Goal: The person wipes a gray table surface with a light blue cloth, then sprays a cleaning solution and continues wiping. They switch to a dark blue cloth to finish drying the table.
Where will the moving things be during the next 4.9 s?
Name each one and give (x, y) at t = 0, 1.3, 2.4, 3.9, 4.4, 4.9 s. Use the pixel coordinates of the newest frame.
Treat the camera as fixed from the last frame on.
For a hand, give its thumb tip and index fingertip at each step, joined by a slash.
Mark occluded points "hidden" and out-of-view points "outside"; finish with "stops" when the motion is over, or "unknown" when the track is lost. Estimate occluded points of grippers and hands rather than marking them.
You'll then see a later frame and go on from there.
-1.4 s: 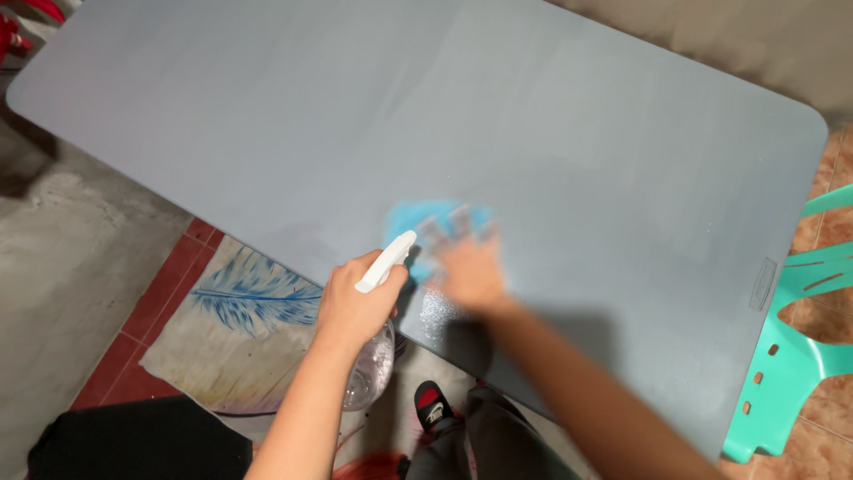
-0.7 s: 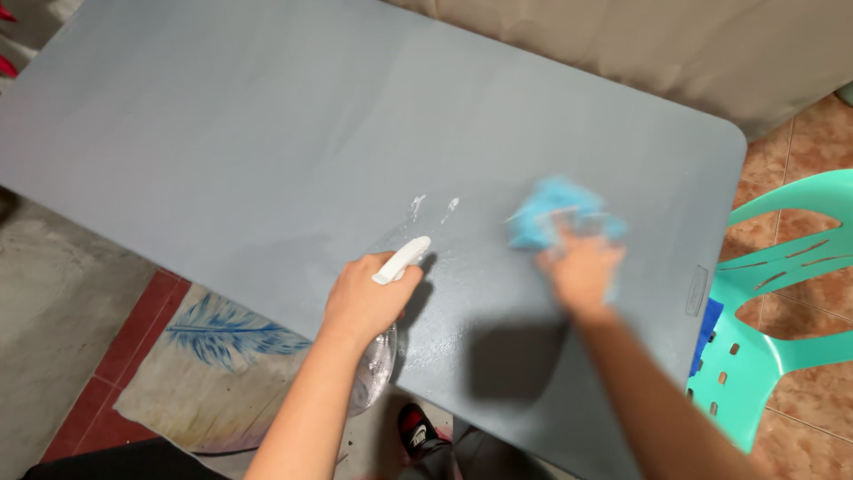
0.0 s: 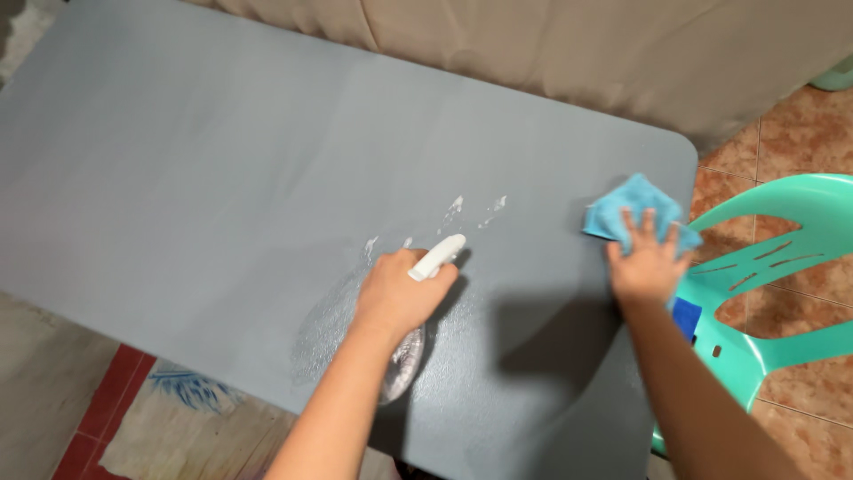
light blue cloth: (640, 220) (541, 270) (647, 170) (544, 146) (523, 154) (501, 182)
clear spray bottle with white trigger: (414, 316) (500, 239) (498, 202) (365, 265) (323, 251) (295, 237)
left hand: (449, 270)/(439, 267) (540, 202)/(525, 206) (531, 162)/(520, 170) (381, 210)/(383, 228) (344, 199)/(347, 203) (314, 195)/(315, 211)
right hand: (611, 244)/(625, 209) (522, 300)/(527, 259) (640, 200)/(647, 163) (537, 160)/(528, 133) (513, 176)/(509, 144) (490, 204)/(489, 169)

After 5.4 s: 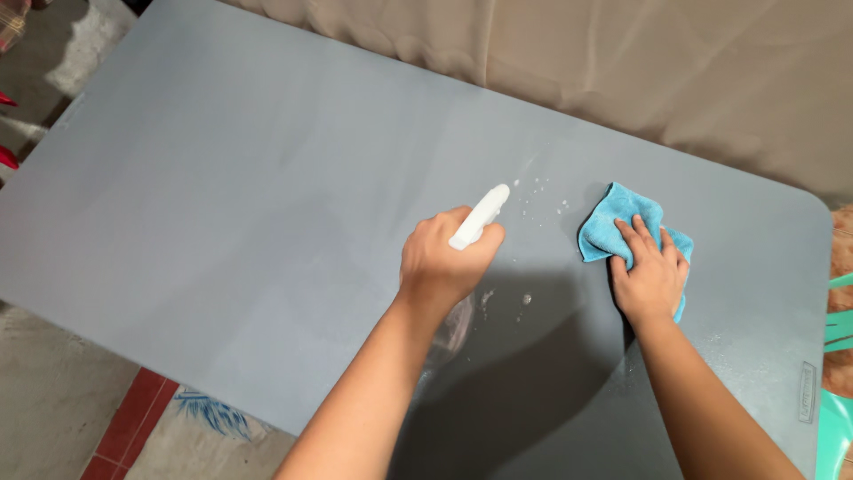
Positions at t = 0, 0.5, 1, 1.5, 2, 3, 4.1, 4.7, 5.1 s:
light blue cloth: (633, 237) (637, 232) (683, 187) (524, 200) (550, 170) (543, 313) (463, 331) (453, 325) (374, 345)
clear spray bottle with white trigger: (458, 275) (450, 277) (424, 260) (394, 261) (381, 275) (353, 328) outside outside outside
left hand: (484, 231)/(463, 251) (481, 227)/(465, 240) (464, 221)/(456, 233) (430, 224)/(422, 237) (428, 243)/(421, 255) (396, 298)/(393, 303) (230, 464)/(243, 439) (206, 473)/(212, 465) (208, 474)/(205, 471)
right hand: (618, 257)/(618, 223) (622, 247)/(622, 215) (658, 190)/(681, 163) (524, 233)/(501, 197) (537, 192)/(530, 158) (542, 339)/(519, 302) (453, 366)/(431, 320) (462, 366)/(432, 321) (374, 381)/(343, 339)

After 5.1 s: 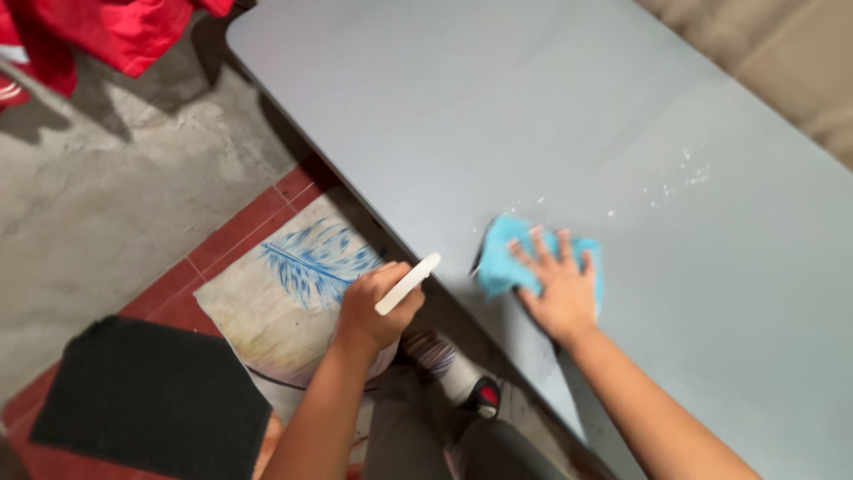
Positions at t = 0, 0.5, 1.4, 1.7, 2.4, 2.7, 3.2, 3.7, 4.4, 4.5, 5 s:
light blue cloth: (536, 261) (616, 259) (468, 242) (528, 247) (489, 226) (633, 240) (635, 182) (740, 202) (615, 161) (641, 142) (602, 194)
clear spray bottle with white trigger: (388, 315) (358, 289) (351, 259) (364, 241) (436, 212) (473, 187) (504, 171) (506, 158) (471, 116) (470, 113) (460, 117)
left hand: (416, 284)/(410, 282) (392, 270)/(393, 261) (385, 239)/(386, 231) (401, 225)/(404, 207) (480, 185)/(478, 182) (517, 160)/(514, 163) (549, 146)/(543, 148) (546, 133)/(542, 136) (507, 83)/(504, 98) (508, 79)/(505, 94) (503, 86)/(502, 92)
right hand: (519, 291)/(513, 245) (598, 281)/(610, 243) (447, 270)/(456, 220) (529, 275)/(529, 234) (458, 253)/(463, 214) (642, 269)/(651, 233) (601, 195)/(631, 160) (715, 226)/(742, 186) (617, 179)/(607, 144) (624, 172)/(632, 131) (617, 238)/(607, 185)

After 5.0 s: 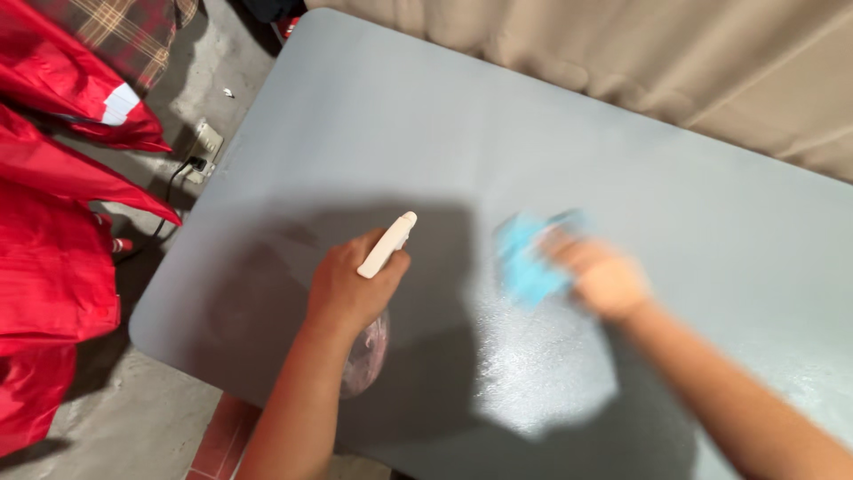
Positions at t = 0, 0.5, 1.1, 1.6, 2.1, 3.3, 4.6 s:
light blue cloth: (541, 253) (537, 273) (527, 276) (540, 264) (409, 403) (671, 159) (413, 125)
clear spray bottle with white trigger: (369, 304) (364, 301) (364, 299) (348, 311) (340, 290) (364, 258) (238, 190)
left hand: (399, 251)/(399, 243) (394, 252)/(395, 251) (400, 254)/(397, 252) (384, 263)/(386, 259) (379, 241)/(377, 245) (400, 213)/(397, 227) (254, 125)/(261, 153)
right hand: (575, 292)/(542, 246) (547, 312)/(523, 261) (517, 312)/(518, 265) (519, 285)/(525, 240) (438, 425)/(377, 410) (639, 164)/(674, 129) (440, 165)/(391, 114)

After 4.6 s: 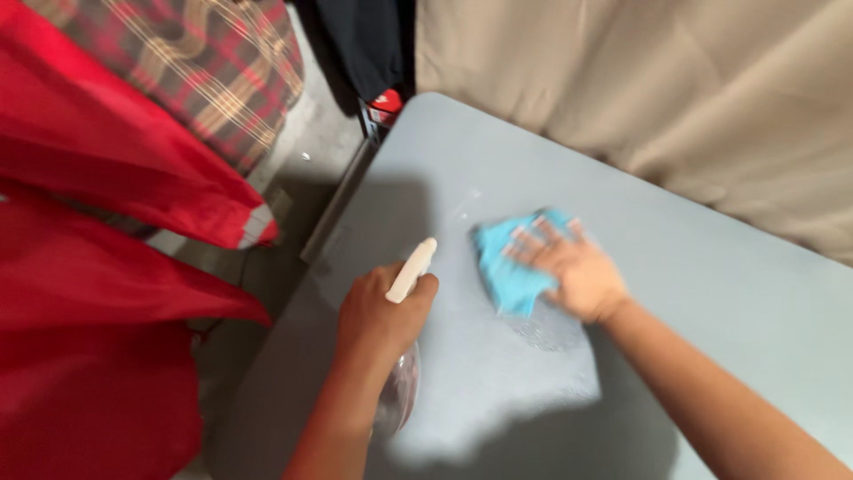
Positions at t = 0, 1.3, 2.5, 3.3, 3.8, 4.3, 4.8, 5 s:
light blue cloth: (525, 259) (476, 94) (327, 304) (323, 274) (218, 329) (216, 322) (214, 469) (301, 357)
clear spray bottle with white trigger: (399, 336) (298, 279) (167, 454) outside outside outside outside outside
left hand: (425, 278)/(417, 297) (322, 215)/(319, 233) (186, 383)/(190, 387) outside outside outside outside outside
right hand: (548, 297)/(506, 248) (457, 101)/(454, 76) (342, 338)/(293, 312) (316, 292)/(296, 258) (206, 353)/(190, 324) (203, 345)/(191, 314) outside/(182, 475) (302, 384)/(276, 344)

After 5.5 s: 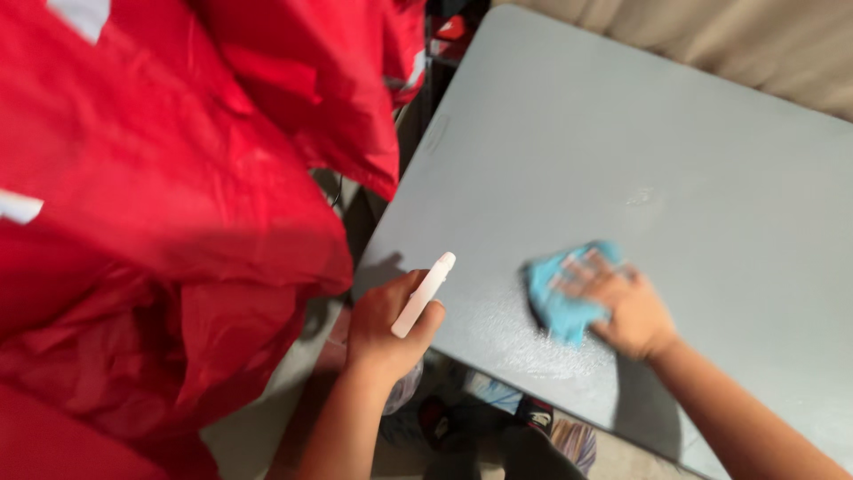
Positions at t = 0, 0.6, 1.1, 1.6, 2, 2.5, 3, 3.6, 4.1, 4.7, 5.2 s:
light blue cloth: (573, 289) (648, 278) (548, 219) (667, 68) (544, 42) (555, 102) (608, 320) outside outside outside outside
clear spray bottle with white trigger: (404, 336) (498, 226) (508, 176) (505, 161) (488, 144) (476, 170) (561, 260) outside outside outside outside
left hand: (432, 302)/(435, 282) (524, 192)/(520, 179) (521, 145)/(516, 120) (516, 136)/(508, 109) (500, 119)/(491, 95) (486, 136)/(478, 98) (588, 223)/(585, 201) outside outside outside outside
right hand: (582, 325)/(542, 280) (658, 310)/(642, 275) (566, 249)/(531, 207) (655, 90)/(664, 46) (538, 73)/(516, 35) (537, 127)/(534, 94) (605, 362)/(578, 297) outside outside outside outside

